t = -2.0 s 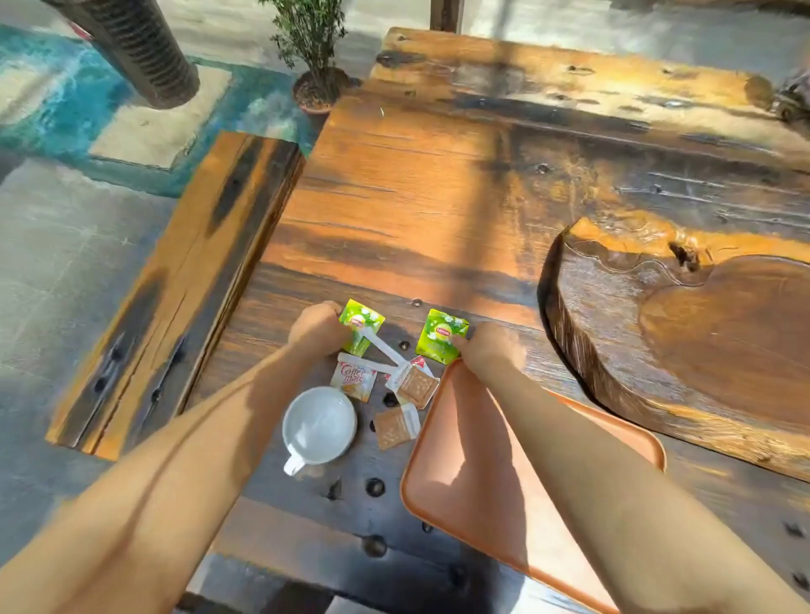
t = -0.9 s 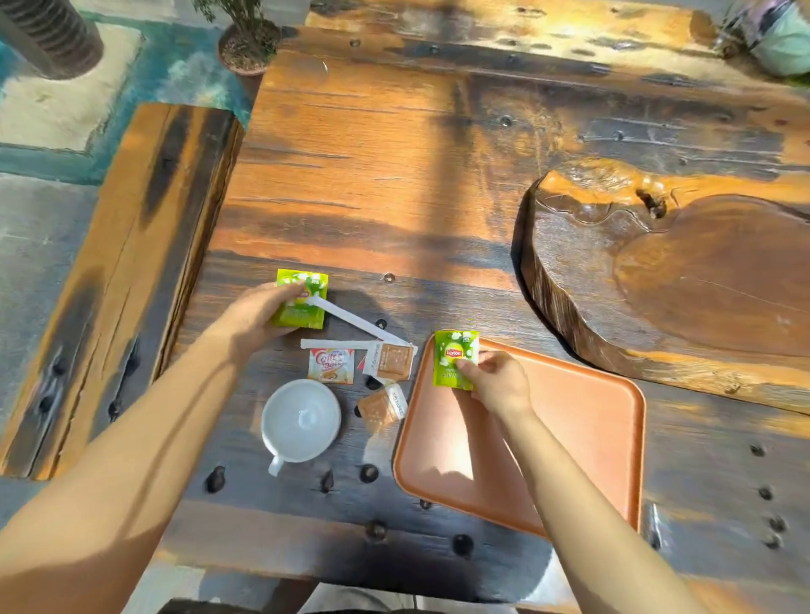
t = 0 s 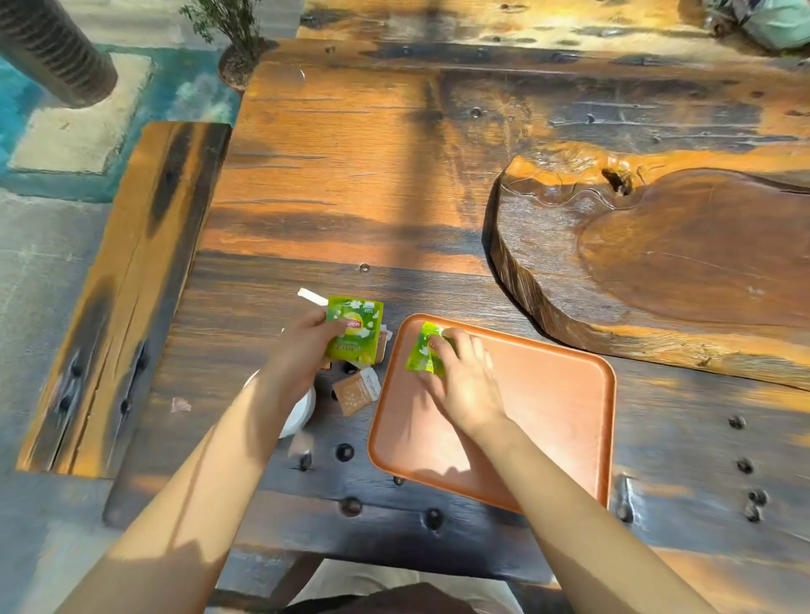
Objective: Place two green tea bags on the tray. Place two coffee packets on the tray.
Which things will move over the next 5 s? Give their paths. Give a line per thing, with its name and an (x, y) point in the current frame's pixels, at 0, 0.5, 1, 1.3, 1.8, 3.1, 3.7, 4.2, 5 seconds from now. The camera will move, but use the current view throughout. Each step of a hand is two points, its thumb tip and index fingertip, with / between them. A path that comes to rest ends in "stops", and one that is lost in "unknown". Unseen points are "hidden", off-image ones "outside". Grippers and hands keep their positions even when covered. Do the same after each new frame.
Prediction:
green tea bag: (353, 330) (456, 366) (472, 360) (466, 359) (463, 359) (471, 361) stops
Coffee-mate packet: (310, 350) (310, 350) (310, 350) (310, 350) (310, 350) (314, 344) (316, 327) (315, 326) (380, 373)
Coffee-mate packet: (357, 332) (357, 332) (357, 332) (357, 332) (357, 332) (357, 332) (359, 350) (343, 323) (445, 383)
left hand: (348, 321)/(355, 317) (424, 361)/(430, 347) (432, 377)/(436, 360) (432, 375)/(436, 356) (434, 374)/(435, 353) (310, 341)/(301, 333) (314, 324)/(310, 311) (309, 316)/(310, 305) (376, 361)/(383, 356)
right hand: (424, 372)/(434, 338) (464, 373)/(465, 382) (481, 367)/(491, 365) (464, 384)/(471, 349) (463, 380)/(470, 349) (371, 329)/(357, 308) (369, 330)/(360, 329) (355, 310)/(353, 310) (447, 389)/(461, 392)

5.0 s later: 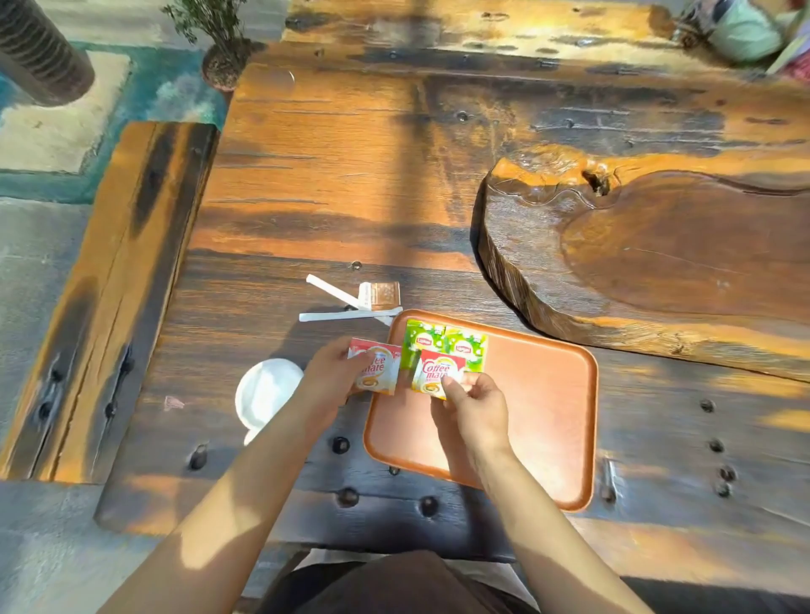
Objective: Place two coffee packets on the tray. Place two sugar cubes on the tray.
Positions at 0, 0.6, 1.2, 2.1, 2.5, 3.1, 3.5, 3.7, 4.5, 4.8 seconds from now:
Coffee-mate packet: (375, 366) (357, 378) (395, 391) (450, 412) (449, 409) (460, 412) stops
Coffee-mate packet: (438, 375) (410, 405) stops
brown sugar packet: (380, 296) (380, 296) (380, 296) (380, 296) (380, 296) (367, 301) (360, 295) (364, 288) (426, 446) (407, 456)
brown sugar packet: (344, 378) (344, 378) (344, 378) (344, 378) (344, 378) (339, 384) (341, 374) (346, 361) (357, 390) (345, 408)
left hand: (371, 355)/(377, 350) (353, 366)/(358, 361) (386, 379)/(395, 371) (411, 418)/(420, 395) (410, 415)/(420, 389) (345, 356)/(346, 347) (338, 348)/(345, 348) (348, 335)/(352, 337) (350, 363)/(360, 357) (339, 381)/(347, 372)
right hand: (439, 381)/(453, 383) (416, 428)/(423, 397) (407, 388)/(409, 381) (461, 421)/(469, 404) (449, 429)/(456, 409) (391, 293)/(395, 280) (391, 287)/(386, 280) (388, 288)/(387, 273) (432, 435)/(427, 432) (419, 451)/(415, 436)

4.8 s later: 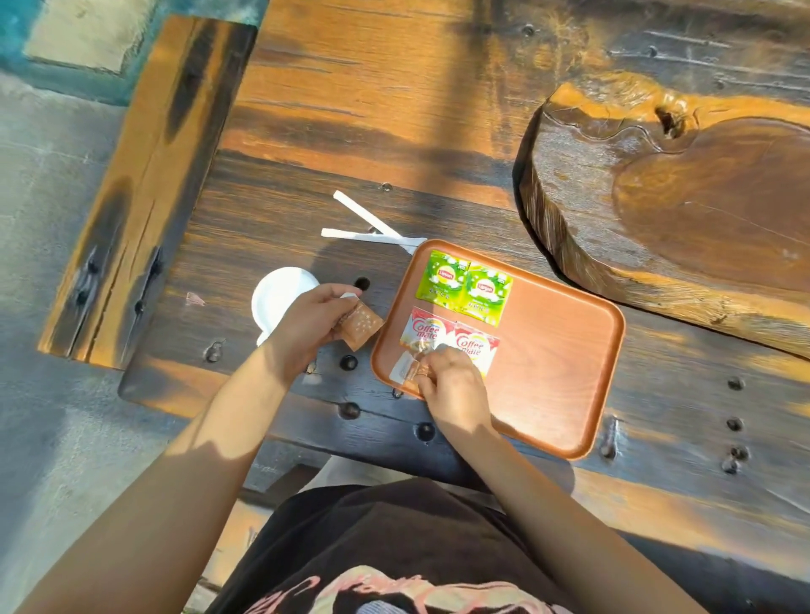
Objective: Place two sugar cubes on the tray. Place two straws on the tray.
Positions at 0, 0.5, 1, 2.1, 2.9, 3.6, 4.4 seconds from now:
brown sugar packet: (357, 323) (357, 333) (365, 338) (445, 384) (445, 384) (454, 383) (454, 383)
white paper-wrapped straw: (371, 237) (371, 237) (371, 237) (371, 237) (371, 237) (388, 240) (372, 232)
left hand: (354, 296)/(364, 289) (352, 305)/(361, 299) (359, 310)/(368, 304) (405, 379)/(412, 359) (405, 377)/(413, 358) (379, 251)/(387, 240) (382, 234)/(398, 223)
right hand: (424, 379)/(422, 365) (417, 382)/(414, 362) (412, 374)/(410, 360) (456, 394)/(463, 368) (465, 372)/(468, 357) (570, 368)/(579, 354) (606, 387)/(609, 387)

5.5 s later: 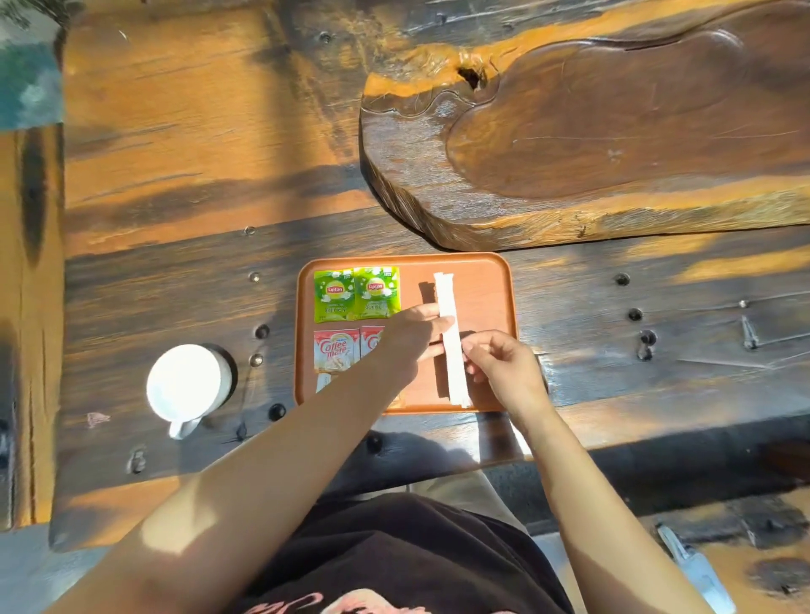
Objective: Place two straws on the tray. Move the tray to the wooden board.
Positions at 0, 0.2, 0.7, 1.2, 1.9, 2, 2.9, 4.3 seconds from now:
white paper-wrapped straw: (452, 339) (457, 340) (476, 336) (474, 334) (475, 336) (474, 336) (733, 112) (733, 112)
white paper-wrapped straw: (447, 339) (449, 343) (432, 350) (441, 348) (440, 343) (439, 343) (699, 111) (699, 111)
orange plastic tray: (408, 333) (408, 333) (408, 333) (408, 333) (408, 333) (408, 333) (406, 335) (553, 210)
left hand: (452, 322)/(450, 310) (448, 320)/(450, 312) (442, 330)/(431, 320) (440, 333)/(437, 315) (437, 347)/(440, 325) (434, 347)/(439, 323) (293, 353)/(316, 343) (444, 224)/(446, 207)
right hand: (466, 346)/(460, 346) (457, 347)/(459, 346) (484, 340)/(489, 341) (485, 341)/(490, 342) (488, 342)/(492, 347) (489, 342)/(491, 346) (516, 342)/(520, 338) (717, 210)/(712, 212)

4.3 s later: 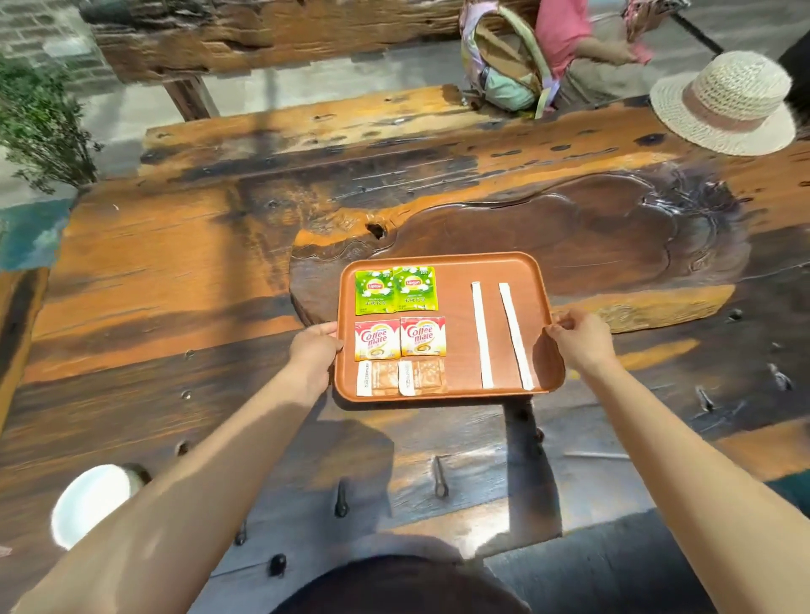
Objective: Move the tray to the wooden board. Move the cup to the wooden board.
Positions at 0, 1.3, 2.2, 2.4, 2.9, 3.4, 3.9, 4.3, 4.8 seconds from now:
orange plastic tray: (447, 325) (503, 261) (505, 257) (502, 249) stops
white cup: (95, 505) (95, 505) (95, 505) (95, 505) (95, 505) (95, 505) (116, 487) (233, 400) (355, 300)
left hand: (339, 344)/(345, 329) (434, 271)/(434, 259) (430, 264)/(421, 254) (388, 302)/(383, 290) (249, 477)/(256, 469) (101, 559)/(56, 577) (116, 535)/(116, 540) (208, 439)/(210, 443) (321, 319)/(327, 323)
right hand: (554, 324)/(552, 326) (598, 238)/(594, 236) (589, 236)/(599, 230) (515, 271)/(514, 264) (355, 406)/(357, 402) (288, 436)/(285, 396) (298, 437)/(291, 399) (362, 428)/(358, 393) (449, 395)/(456, 365)

